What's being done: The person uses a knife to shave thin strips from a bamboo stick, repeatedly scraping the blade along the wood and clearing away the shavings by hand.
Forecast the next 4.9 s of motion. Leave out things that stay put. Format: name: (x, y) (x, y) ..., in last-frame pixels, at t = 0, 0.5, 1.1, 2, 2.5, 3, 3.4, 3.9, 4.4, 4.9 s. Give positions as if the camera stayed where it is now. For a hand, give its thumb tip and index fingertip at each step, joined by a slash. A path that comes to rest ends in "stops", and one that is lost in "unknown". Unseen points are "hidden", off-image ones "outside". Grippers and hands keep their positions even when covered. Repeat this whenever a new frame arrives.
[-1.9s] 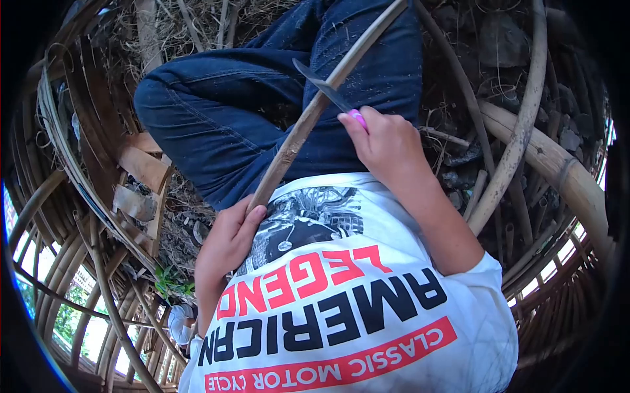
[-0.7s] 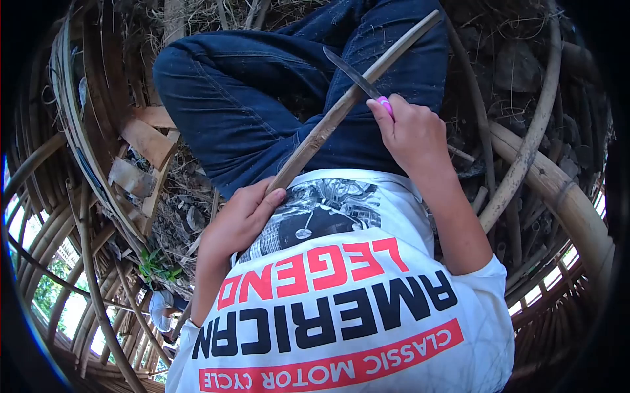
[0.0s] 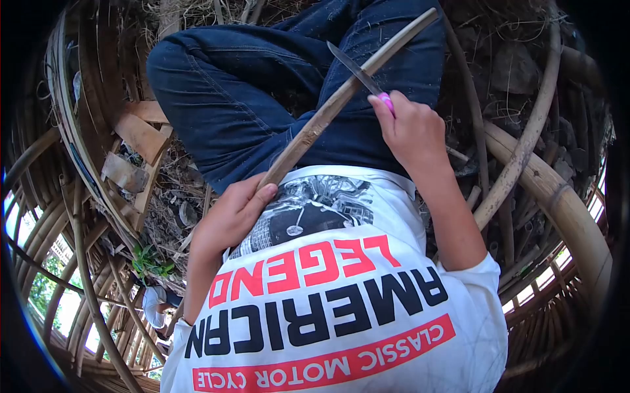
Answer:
flat bamboo stick: (339, 98) (329, 94) (337, 102) (326, 104) (328, 99) (339, 82) (314, 16) outside outside outside
knife with pink handle: (369, 84) (359, 61) (376, 73) (368, 45) (388, 43) (356, 71) outside outside hidden (373, 35)
left hand: (273, 183)/(278, 178) (279, 176)/(283, 174) (280, 185)/(282, 181) (279, 177)/(283, 181) (270, 180)/(275, 188) (274, 176)/(277, 183) (217, 156)/(214, 174) (190, 164)/(184, 178) (194, 174)/(169, 186) (229, 164)/(197, 166)
right hand: (368, 95)/(389, 106) (360, 74)/(383, 82) (374, 82)/(394, 93) (366, 60)/(391, 68) (390, 51)/(409, 62) (358, 85)/(377, 89) (428, 36)/(407, 37) (507, 12)/(457, 26) unknown

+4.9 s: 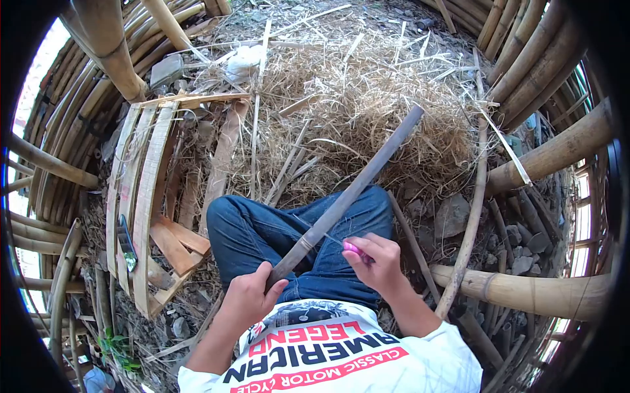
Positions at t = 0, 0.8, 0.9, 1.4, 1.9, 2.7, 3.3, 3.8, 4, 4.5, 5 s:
flat bamboo stick: (349, 195) (341, 247) (340, 248) (342, 252) (341, 259) stops
knife with pink handle: (341, 243) (342, 252) (343, 254) (340, 252) (347, 260) (351, 261) (348, 255) (347, 254) (353, 260) (348, 249) (353, 257)
left hand: (286, 280)/(268, 279) (292, 295)/(286, 303) (293, 294)/(285, 299) (300, 300)/(291, 300) stops
right hand: (345, 247)/(351, 243) (348, 261)/(350, 267) (350, 259)/(352, 269) (347, 258)/(353, 269) (349, 265)/(357, 276) (350, 268)/(360, 276) (347, 260)/(358, 270) (348, 260)/(358, 270) (353, 267)/(360, 278) (353, 256)/(360, 271) (355, 265)/(362, 277)

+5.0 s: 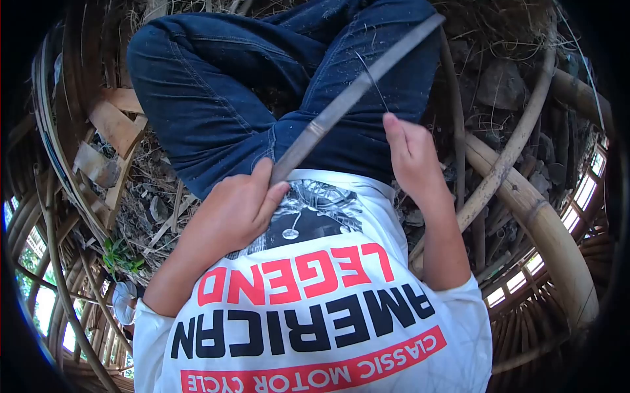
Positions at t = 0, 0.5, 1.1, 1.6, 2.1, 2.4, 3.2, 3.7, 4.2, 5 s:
flat bamboo stick: (351, 93) (342, 100) (344, 98) (331, 104) (344, 100) (344, 99) (344, 87) (354, 70) (354, 64) outside
knife with pink handle: (380, 96) (382, 96) (376, 82) (372, 80) (375, 97) (375, 97) (413, 45) (421, 23) outside (472, 40)
left hand: (279, 181)/(265, 176) (279, 175)/(267, 175) (285, 177)/(268, 172) (287, 181)/(278, 172) (282, 179)/(269, 173) (280, 177)/(269, 171) (281, 174)/(273, 167) (279, 178)/(270, 170) (275, 179)/(264, 172) (257, 150)/(255, 144)
right hand: (384, 113)/(390, 136) (384, 107)/(390, 133) (383, 102)/(389, 128) (374, 94)/(387, 114) (375, 111)/(390, 122) (374, 105)/(392, 117) (413, 58)/(427, 72) (424, 33)/(438, 49) (441, 5)/(453, 24) (462, 50)/(446, 50)

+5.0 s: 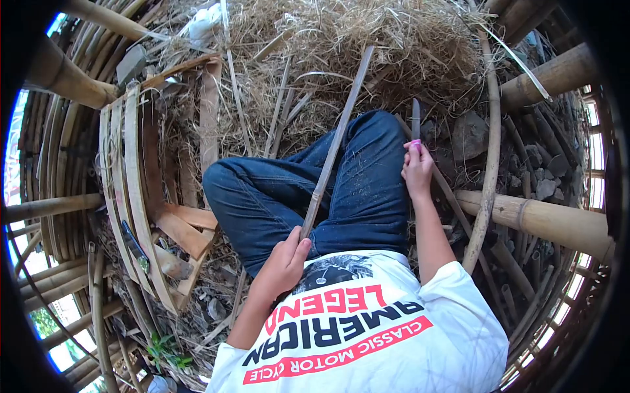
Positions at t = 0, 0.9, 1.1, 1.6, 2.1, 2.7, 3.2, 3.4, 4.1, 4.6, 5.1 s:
flat bamboo stick: (338, 140) (365, 133) (363, 135) (365, 131) (368, 135) (373, 148) (368, 171) (365, 174) (355, 180) stops
knife with pink handle: (416, 130) (403, 126) (402, 125) (404, 125) (406, 125) (391, 171) (368, 176) (366, 176) (359, 177) (388, 127) (367, 175)
left hand: (308, 238)/(305, 237) (320, 246)/(322, 250) (321, 242)/(322, 251) (319, 238)/(316, 252) (330, 247)/(322, 251) (344, 250)/(333, 247) (344, 265)/(327, 256) (343, 264)/(329, 252) (336, 265)/(328, 253) stops
right hand: (412, 141)/(404, 146) (396, 138)/(397, 143) (396, 137)/(395, 145) (397, 133)/(396, 145) (401, 134)/(400, 145) (383, 172)/(395, 184) (377, 182)/(381, 189) (375, 182)/(379, 189) (374, 183)/(382, 187) (397, 136)/(407, 142) (377, 183)/(386, 191)

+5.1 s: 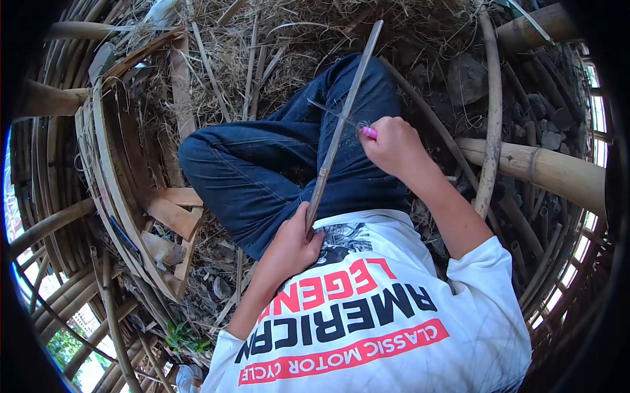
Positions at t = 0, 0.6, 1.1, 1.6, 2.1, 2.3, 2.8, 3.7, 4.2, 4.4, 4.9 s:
flat bamboo stick: (340, 126) (335, 136) (335, 130) (318, 119) (312, 116) (312, 115) (310, 111) (308, 111) (319, 106) (322, 97) (342, 141)
knife with pink handle: (350, 122) (354, 90) (371, 33) (418, 54) (405, 83) (389, 81) (389, 62) (401, 60) (323, 95) (330, 95) (354, 134)
left hand: (324, 233)/(315, 216) (322, 235)/(311, 222) (318, 236)/(308, 223) (315, 227)/(303, 212) (319, 231)/(307, 209) (318, 231)/(307, 210) (315, 227)/(304, 210) (314, 229)/(303, 209) (322, 235)/(310, 214) (305, 214)/(297, 214) (307, 224)/(295, 224)
right hand: (363, 130)/(375, 138) (368, 96)/(380, 97) (378, 40)/(390, 44) (411, 59)/(418, 65) (395, 95)/(405, 109) (376, 94)/(386, 114) (372, 77)/(373, 74) (407, 84)/(400, 87) (339, 110)/(349, 115) (346, 108)/(357, 114) (363, 139)/(376, 148)

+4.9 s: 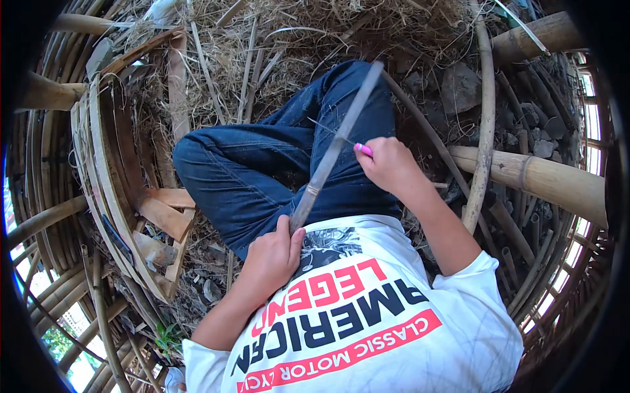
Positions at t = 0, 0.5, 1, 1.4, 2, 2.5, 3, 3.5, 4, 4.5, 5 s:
flat bamboo stick: (336, 146) (340, 155) (339, 159) stops
knife with pink handle: (348, 140) (350, 140) (358, 144) (359, 145) (352, 142) (362, 146) (351, 131) (360, 146) (352, 137) (354, 143) (361, 149)
left hand: (300, 228)/(288, 228) (303, 227)/(292, 230) (306, 224)/(298, 225) (306, 220)/(298, 219) (306, 222)/(299, 222) (307, 221)/(298, 225) (311, 222)/(303, 226) (304, 222)/(298, 225) stops
right hand: (357, 146)/(369, 154) (361, 151)/(367, 160) (367, 154)/(372, 167) (369, 154)/(376, 166) (359, 150)/(370, 159) (371, 157)/(376, 168) (360, 143)/(367, 156) (367, 156)/(374, 167) (360, 147)/(370, 157) (361, 152)/(371, 161) (366, 159)/(376, 169)

